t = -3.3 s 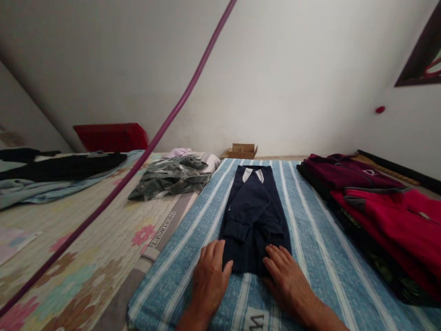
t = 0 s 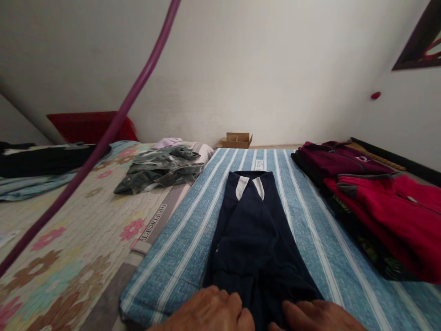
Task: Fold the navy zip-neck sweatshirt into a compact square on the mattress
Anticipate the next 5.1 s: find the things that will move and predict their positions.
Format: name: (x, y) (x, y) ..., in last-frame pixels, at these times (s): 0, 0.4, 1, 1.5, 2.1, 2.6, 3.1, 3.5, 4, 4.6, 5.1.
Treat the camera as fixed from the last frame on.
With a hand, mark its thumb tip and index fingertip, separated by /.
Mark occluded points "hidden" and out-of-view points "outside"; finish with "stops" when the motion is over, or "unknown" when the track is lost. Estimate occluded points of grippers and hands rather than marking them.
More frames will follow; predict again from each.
navy zip-neck sweatshirt: hidden (250, 233) (247, 200) (248, 197) (251, 195) (250, 198) (249, 196) (250, 196) stops

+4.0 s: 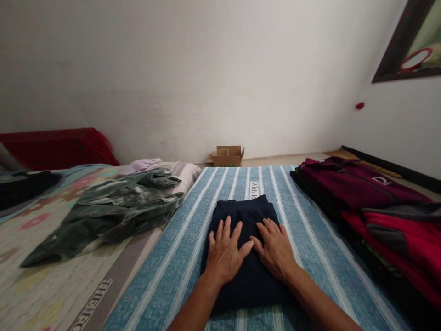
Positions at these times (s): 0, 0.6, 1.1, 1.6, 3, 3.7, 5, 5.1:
navy zip-neck sweatshirt: (249, 252) (251, 249) (251, 251) (252, 251) (250, 238) (218, 257) (264, 275) (264, 275)
left hand: (250, 242)/(240, 223) (253, 253)/(244, 226) (255, 253)/(245, 228) (257, 251)/(248, 228) (211, 308)/(212, 278) (193, 230)/(184, 206) (242, 291)/(232, 264) (241, 292)/(231, 266)
right hand: (254, 237)/(256, 225) (262, 201)/(264, 200) (262, 202)/(265, 204) (251, 225)/(250, 220) (255, 251)/(242, 238) (262, 309)/(260, 260) (324, 297)/(324, 296) (327, 301)/(326, 302)

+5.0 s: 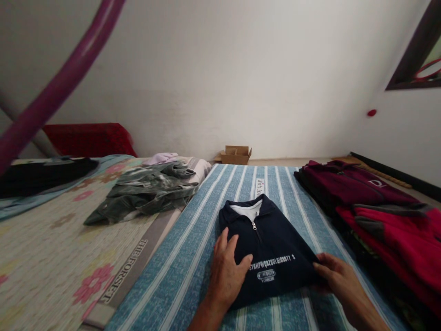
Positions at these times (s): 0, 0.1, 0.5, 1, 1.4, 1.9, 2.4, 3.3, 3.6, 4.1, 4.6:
left hand: (245, 255)/(238, 236) (245, 255)/(237, 238) (287, 264)/(279, 239) (299, 272)/(291, 246) (266, 248)/(269, 241) (232, 230)/(228, 232) (234, 229)/(229, 225) (227, 221)/(226, 222) (230, 220)/(226, 220) (231, 215)/(227, 217) (233, 216)/(227, 217)
right hand: (310, 264)/(310, 266) (311, 267)/(311, 270) (311, 268)/(313, 272) (296, 233)/(292, 232) (275, 231)/(270, 226) (276, 229)/(271, 227) (276, 228)/(272, 225) (300, 216)/(302, 214) (298, 219)/(299, 216) (293, 220)/(292, 218) (292, 221)/(290, 219)

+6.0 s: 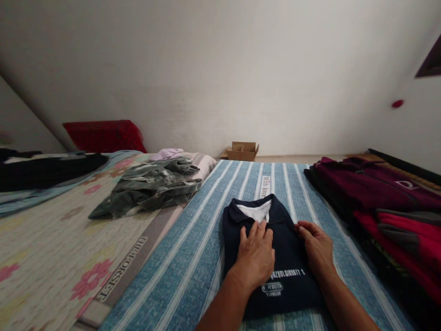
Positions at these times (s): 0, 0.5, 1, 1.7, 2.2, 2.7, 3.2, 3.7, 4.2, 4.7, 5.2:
left hand: (274, 250)/(273, 232) (279, 251)/(277, 230) (290, 249)/(281, 230) (288, 251)/(287, 228) (287, 249)/(283, 228) (290, 249)/(281, 230) (286, 250)/(283, 232) (289, 249)/(281, 229) stops
right hand: (298, 226)/(297, 223) (297, 225)/(296, 223) (295, 225)/(294, 224) (268, 219)/(265, 219) (273, 213)/(269, 217) (275, 212)/(273, 215) (268, 220)/(264, 219) (275, 214)/(272, 217) (277, 215)/(273, 217) (278, 215)/(274, 217) (279, 213)/(276, 214)

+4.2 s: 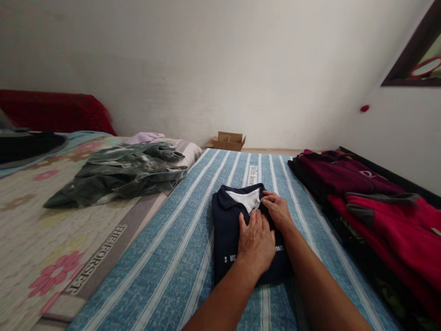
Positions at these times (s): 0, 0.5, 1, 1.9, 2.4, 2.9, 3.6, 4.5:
navy zip-neck sweatshirt: (249, 234) (249, 235) (249, 235) (251, 221) (253, 220) (254, 219) (252, 224) (253, 229)
left hand: (274, 229)/(266, 214) (275, 229)/(266, 214) (274, 229)/(266, 215) (270, 227)/(269, 211) (270, 224)/(269, 209) (265, 224)/(249, 206) (262, 228)/(248, 210) (260, 231)/(247, 212)
right hand: (263, 200)/(260, 203) (264, 201)/(261, 202) (265, 199)/(262, 200) (269, 210)/(261, 212) (272, 208)/(265, 213) (272, 211)/(264, 210) (270, 214)/(263, 211) (266, 218)/(261, 213)

